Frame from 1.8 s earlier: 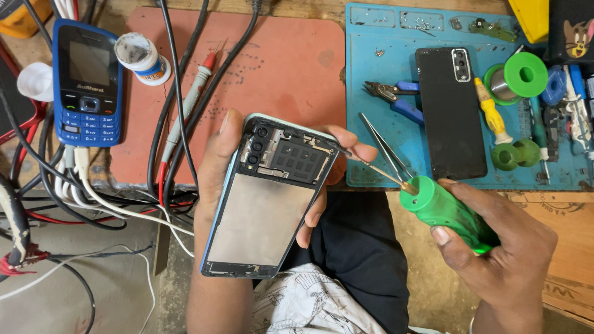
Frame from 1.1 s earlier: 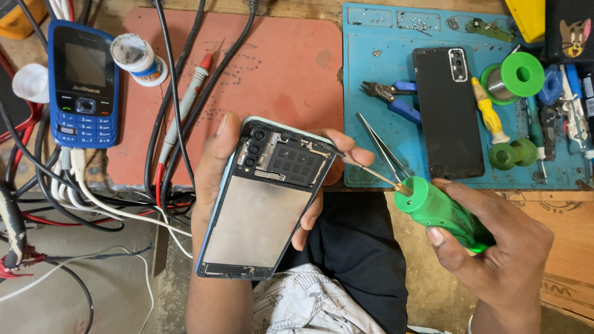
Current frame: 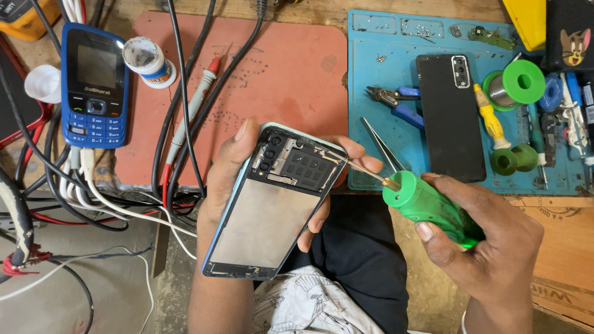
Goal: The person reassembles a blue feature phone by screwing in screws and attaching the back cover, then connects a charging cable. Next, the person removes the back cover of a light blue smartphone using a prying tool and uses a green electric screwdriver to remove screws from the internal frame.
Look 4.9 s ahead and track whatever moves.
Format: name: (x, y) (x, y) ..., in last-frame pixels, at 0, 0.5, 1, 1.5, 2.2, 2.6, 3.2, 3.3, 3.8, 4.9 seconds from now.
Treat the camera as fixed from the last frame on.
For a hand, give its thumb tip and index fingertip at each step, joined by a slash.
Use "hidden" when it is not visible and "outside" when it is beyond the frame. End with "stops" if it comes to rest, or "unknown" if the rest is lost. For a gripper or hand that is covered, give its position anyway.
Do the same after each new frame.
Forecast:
green electric screwdriver: (420, 202) (415, 198) (409, 193) (406, 192) (411, 196) (416, 199) (435, 214) (426, 214) (427, 211) (424, 206)
left hand: (234, 113)/(351, 159) (242, 113)/(351, 163) (246, 114)/(351, 163) (244, 111)/(354, 160) (241, 114)/(354, 158) (239, 115)/(350, 163) (230, 115)/(344, 145) (230, 114)/(344, 145) (232, 115)/(345, 146) (236, 115)/(347, 147)
right hand: (419, 217)/(438, 179) (414, 215)/(432, 175) (409, 211)/(427, 171) (409, 210)/(424, 170) (412, 215)/(427, 175) (418, 219)/(435, 179) (443, 232)/(455, 193) (432, 233)/(444, 194) (428, 228)/(442, 190) (424, 221)/(440, 184)

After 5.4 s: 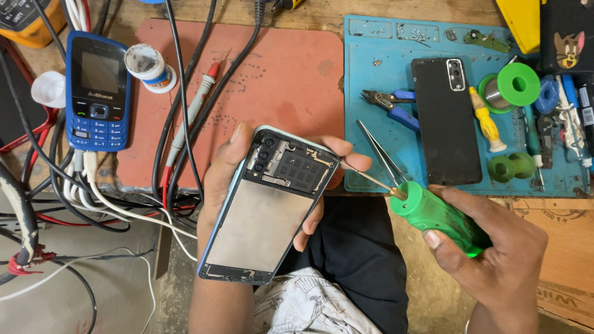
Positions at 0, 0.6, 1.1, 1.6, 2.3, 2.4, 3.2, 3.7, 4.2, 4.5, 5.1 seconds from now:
light blue smartphone without back cover: (267, 206) (266, 206) (266, 206) (274, 155) (290, 121) stops
green electric screwdriver: (428, 212) (433, 218) (429, 221) (406, 243) (379, 254) (367, 258) (327, 293) (321, 305) (341, 290) (335, 298) (327, 307)
left hand: (230, 119)/(341, 148) (227, 120)/(340, 148) (225, 122)/(338, 148) (200, 83)/(264, 62) (345, 185)/(365, 167) (351, 210)/(375, 201) (291, 212)/(317, 231) (279, 225)/(313, 234) (340, 234)/(358, 236) (320, 222)/(342, 232) (305, 236)/(329, 237)
right hand: (430, 227)/(445, 192) (434, 233)/(450, 198) (432, 237)/(445, 201) (416, 264)/(413, 228) (396, 279)/(369, 236) (385, 283)/(362, 241) (350, 316)/(324, 272) (337, 315)/(323, 286) (348, 324)/(347, 241) (332, 320)/(336, 260) (326, 311)/(323, 275)

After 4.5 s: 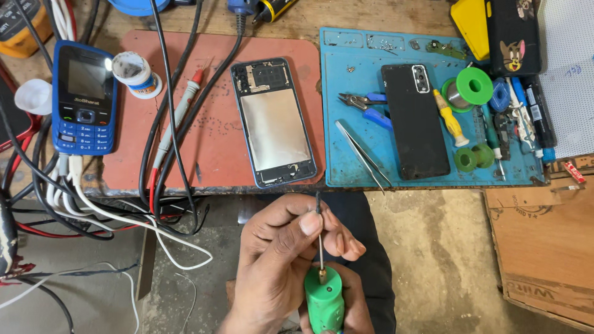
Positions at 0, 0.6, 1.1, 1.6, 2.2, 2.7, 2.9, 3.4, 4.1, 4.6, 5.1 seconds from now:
green electric screwdriver: (324, 295) (316, 305) (311, 310) (321, 299) (308, 293) (306, 292) (306, 294) (304, 292) (333, 238) (339, 245) (341, 245)
metal tweezers: (362, 154) (362, 154) (362, 154) (362, 154) (360, 156) (395, 217) (371, 233) (410, 236) (419, 211) (382, 201) (342, 240)
left hand: (305, 217)/(327, 226) (291, 229)/(315, 230) (282, 232)/(307, 234) (321, 248)/(341, 255) (316, 242)/(336, 245) (319, 246)/(337, 251) (319, 247)/(338, 252) (315, 243)/(334, 246) (331, 249)/(336, 246) (338, 259)/(339, 260) (336, 261)/(337, 256)
right hand: (323, 320)/(324, 262) (317, 313)/(312, 278) (318, 307)/(306, 289) (359, 281)/(336, 270) (364, 167)/(372, 158) (396, 225)/(396, 206) (382, 243)/(386, 227) (402, 242)/(410, 227) (418, 225)/(437, 196) (384, 215)/(388, 180) (347, 249)/(355, 195)

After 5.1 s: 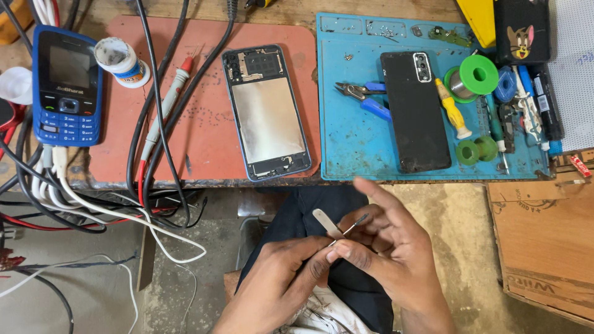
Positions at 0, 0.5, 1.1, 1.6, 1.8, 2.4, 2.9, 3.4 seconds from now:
green electric screwdriver: (338, 239) (358, 248) (339, 276) (348, 301) (343, 298) (216, 316) (220, 312) (221, 320)
metal tweezers: (338, 235) (342, 250) (349, 271) (364, 298) (369, 294) outside outside hidden
left hand: (332, 255)/(334, 250) (334, 271)/(338, 265) (326, 293)/(326, 282) (343, 316)/(340, 300) (341, 312)/(338, 300) outside/(331, 331) outside/(337, 323) outside/(346, 323)
right hand: (344, 243)/(353, 188) (344, 260)/(347, 262) (351, 282)/(338, 291) (365, 307)/(376, 332) (371, 305)/(373, 333) outside outside (407, 318)/outside

